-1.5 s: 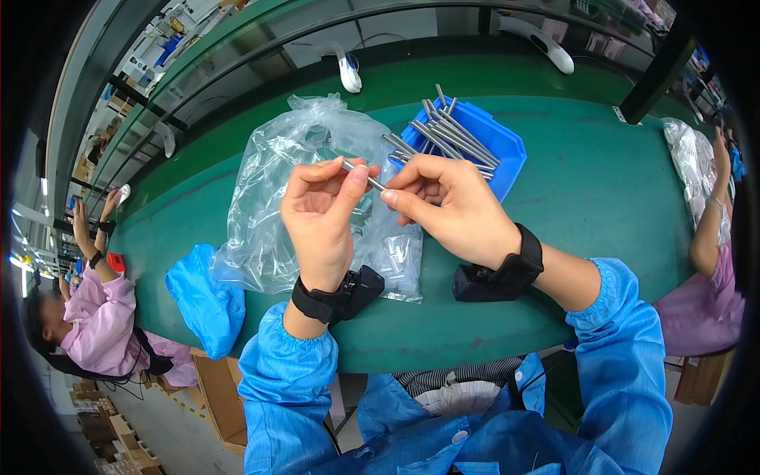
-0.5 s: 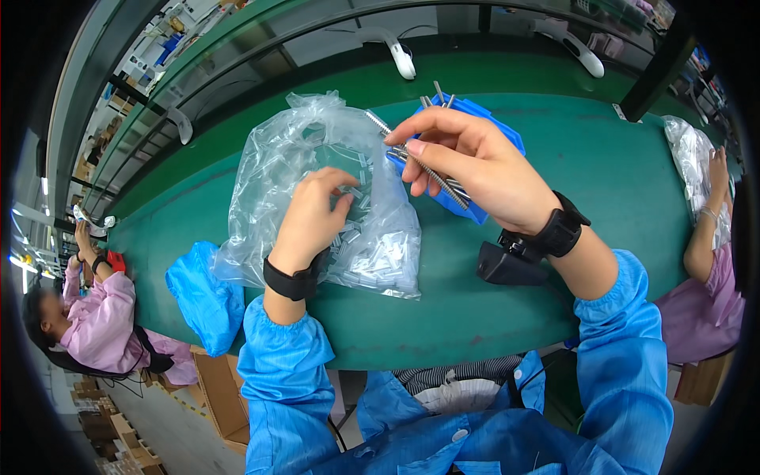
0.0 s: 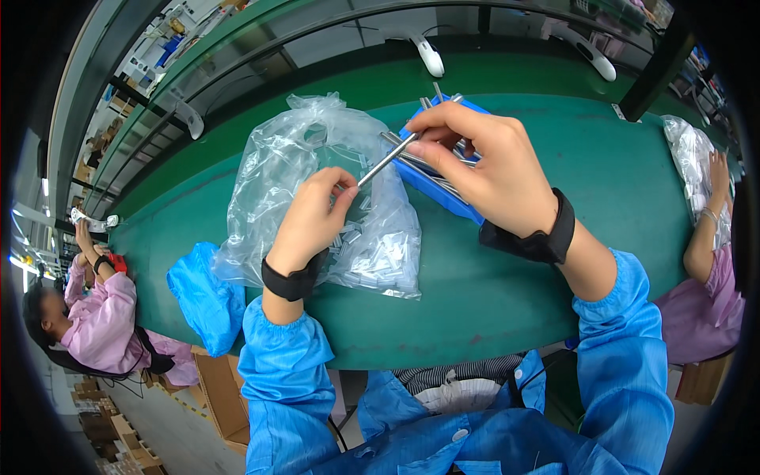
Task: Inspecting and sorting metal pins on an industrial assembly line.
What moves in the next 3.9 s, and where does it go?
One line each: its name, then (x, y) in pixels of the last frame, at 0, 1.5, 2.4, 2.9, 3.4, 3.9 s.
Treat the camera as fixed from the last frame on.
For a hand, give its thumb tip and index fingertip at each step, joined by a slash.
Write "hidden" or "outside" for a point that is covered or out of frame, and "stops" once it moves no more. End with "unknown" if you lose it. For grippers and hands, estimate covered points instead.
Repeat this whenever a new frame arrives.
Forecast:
ribbed metal pin: (401, 146) (398, 156) (387, 183) (385, 190) stops
clear plastic sleeve: (355, 186) (345, 164) (330, 152) (333, 159) stops
left hand: (353, 193)/(350, 187) (340, 173)/(345, 159) (330, 165)/(322, 147) (337, 172)/(325, 154) stops
right hand: (419, 148)/(417, 133) (419, 163)/(428, 156) (397, 203)/(410, 185) (395, 209)/(408, 193) (393, 214)/(406, 193) (389, 214)/(400, 198)

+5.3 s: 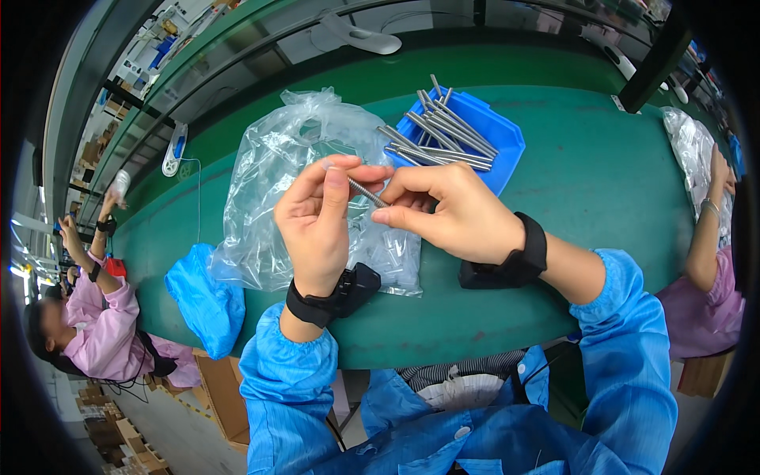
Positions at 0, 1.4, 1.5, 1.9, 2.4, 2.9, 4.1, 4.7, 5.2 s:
ribbed metal pin: (378, 202) (371, 212) (370, 216) (370, 233) (373, 260) (367, 218) (554, 72) stops
clear plastic sleeve: hidden (417, 256) (416, 259) (420, 275) (431, 302) (417, 251) hidden hidden hidden
clear plastic sleeve: (332, 170) (336, 172) (338, 177) (344, 184) (346, 199) (344, 170) hidden hidden hidden
left hand: (330, 173)/(354, 157) (325, 181)/(367, 183) (325, 184)/(368, 187) (335, 193)/(377, 201) (335, 216)/(377, 223) (341, 178)/(379, 175) (364, 203)/(362, 192) (364, 184)/(362, 172) (365, 185)/(361, 173)
right hand: (381, 217)/(391, 211) (381, 224)/(379, 237) (381, 225)/(381, 242) (388, 229)/(375, 258) (398, 241)/(385, 280) (385, 214)/(380, 228) (451, 159)/(451, 151) (446, 173)/(448, 163) (445, 174)/(448, 163)

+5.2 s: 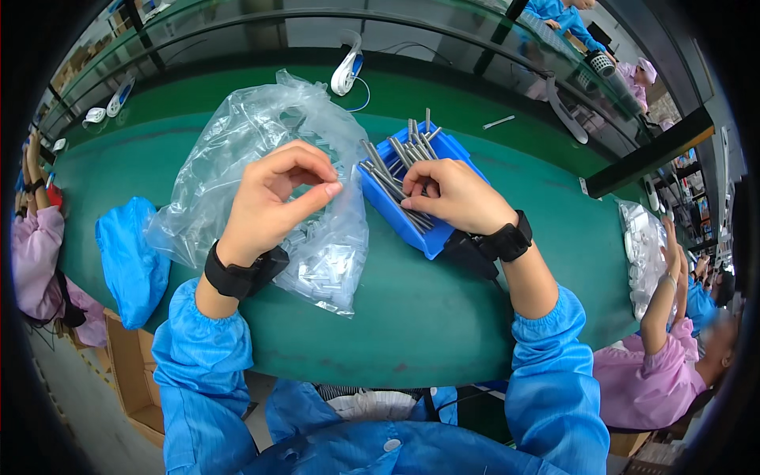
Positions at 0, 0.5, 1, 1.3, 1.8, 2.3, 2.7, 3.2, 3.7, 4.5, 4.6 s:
ribbed metal pin: hidden (410, 189) (402, 189) (398, 187) (400, 187) (399, 186) (396, 192) (398, 192) (400, 196) (395, 186) (394, 186)
clear plastic sleeve: (337, 183) (336, 179) (327, 175) (330, 174) (332, 172) (333, 168) (332, 170) (334, 178) (337, 187) stops
left hand: (332, 193)/(333, 180) (333, 192)/(330, 173) (321, 187)/(309, 166) (324, 187)/(312, 171) (319, 183)/(312, 178) (320, 182)/(310, 180) (319, 183)/(312, 181) (324, 190)/(319, 184) (324, 195)/(328, 187) (340, 196)/(332, 139) (340, 195)/(332, 138)
right hand: (407, 204)/(412, 195) (419, 194)/(421, 183) (419, 200)/(422, 189) (417, 199)/(422, 188) (417, 199)/(422, 188) (416, 197)/(420, 188) (412, 201)/(415, 193) (415, 202)/(419, 193) (412, 208)/(412, 194) (413, 197)/(409, 183) (413, 197)/(409, 184)

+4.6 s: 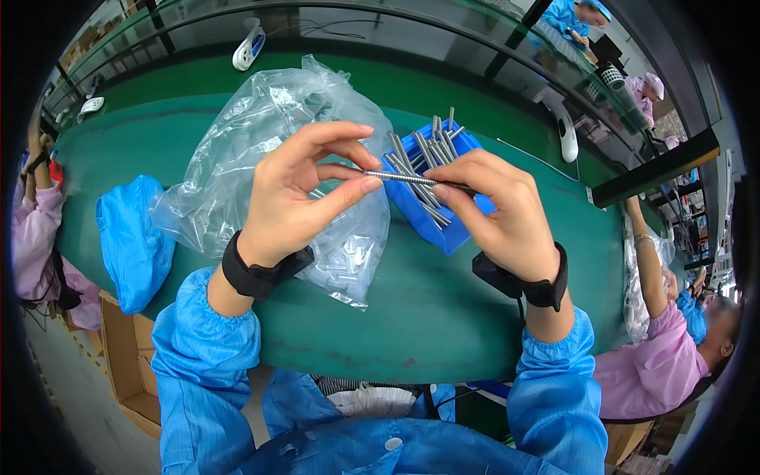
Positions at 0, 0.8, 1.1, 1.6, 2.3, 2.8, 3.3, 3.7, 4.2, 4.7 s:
ribbed metal pin: (425, 180) (423, 179) (423, 179) (423, 180) (463, 147) (496, 143) (470, 154) (452, 162) (439, 167) (437, 174)
clear plastic sleeve: (370, 173) (368, 171) (369, 172) (369, 173) (428, 128) (502, 96) (523, 140) (514, 167) hidden hidden
left hand: (369, 185)/(369, 127) (366, 183)/(366, 127) (367, 185)/(363, 125) (367, 185)/(366, 126) (328, 179)/(334, 165) (336, 186)/(342, 175) (362, 180)/(368, 155) (362, 180)/(372, 155) (362, 180)/(375, 153) (363, 185)/(376, 163)
right hand: (442, 193)/(439, 179) (439, 190)/(437, 176) (437, 191)/(435, 176) (437, 192)/(435, 177) (475, 159)/(474, 146) (492, 164)/(481, 132) (477, 168)/(479, 145) (475, 175)/(472, 153) (460, 181)/(457, 167) (455, 186)/(451, 168)

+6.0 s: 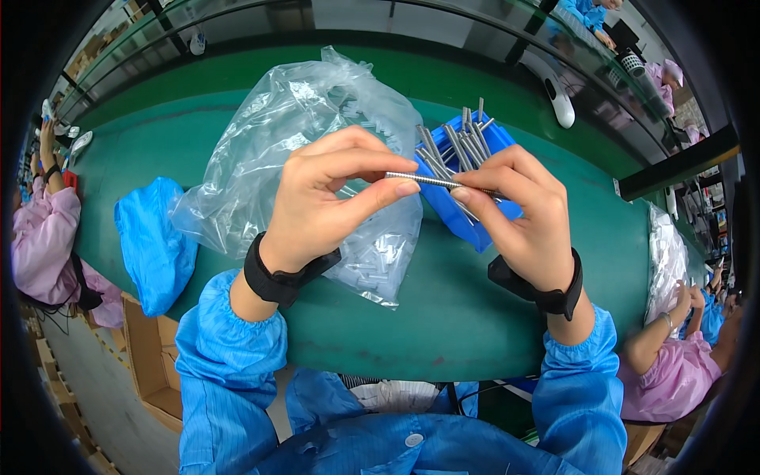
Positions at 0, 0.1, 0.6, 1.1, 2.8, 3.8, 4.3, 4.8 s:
ribbed metal pin: (449, 184) (450, 185) (494, 72) (487, 93) stops
clear plastic sleeve: (397, 176) (398, 177) (462, 51) hidden hidden hidden hidden hidden
left hand: (398, 191)/(408, 165) (400, 191)/(411, 165) (370, 168)/(372, 154) (357, 212)/(364, 198) (366, 157)/(375, 137) (375, 160)/(384, 141) (382, 166)/(388, 144) (384, 172)/(388, 154)
right hand: (462, 196)/(465, 183) (461, 195)/(461, 182) (503, 83)/(497, 82) (492, 162)/(492, 157) (468, 184)/(472, 176) (466, 185)/(472, 176) (460, 189)/(465, 177) (464, 192)/(461, 181)

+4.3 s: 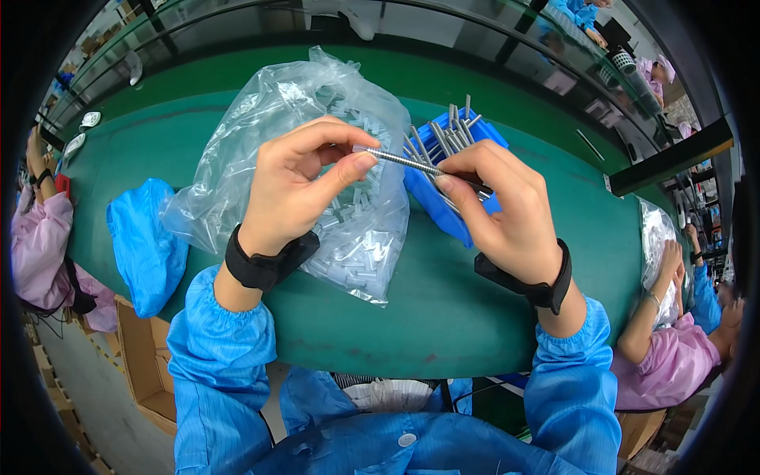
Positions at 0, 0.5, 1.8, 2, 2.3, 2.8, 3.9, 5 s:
ribbed metal pin: (431, 170) (423, 169) (412, 175) (412, 180) (403, 191) (401, 197) (465, 129) (482, 124)
clear plastic sleeve: (365, 151) (360, 158) (348, 150) (351, 143) (355, 147) (363, 150) (422, 99) (517, 83)
left hand: (368, 162)/(374, 141) (371, 169)/(374, 151) (365, 155)/(386, 145) (358, 143)/(391, 146) (365, 151)/(397, 159) (364, 155)/(406, 168) (352, 197)/(355, 184) (378, 197)/(396, 195)
right hand: (446, 184)/(451, 172) (451, 188)/(447, 176) (422, 191)/(430, 176) (418, 196)/(424, 182) (415, 203)/(409, 190) (424, 204)/(406, 200) (476, 144)/(465, 131) (486, 126)/(482, 108)

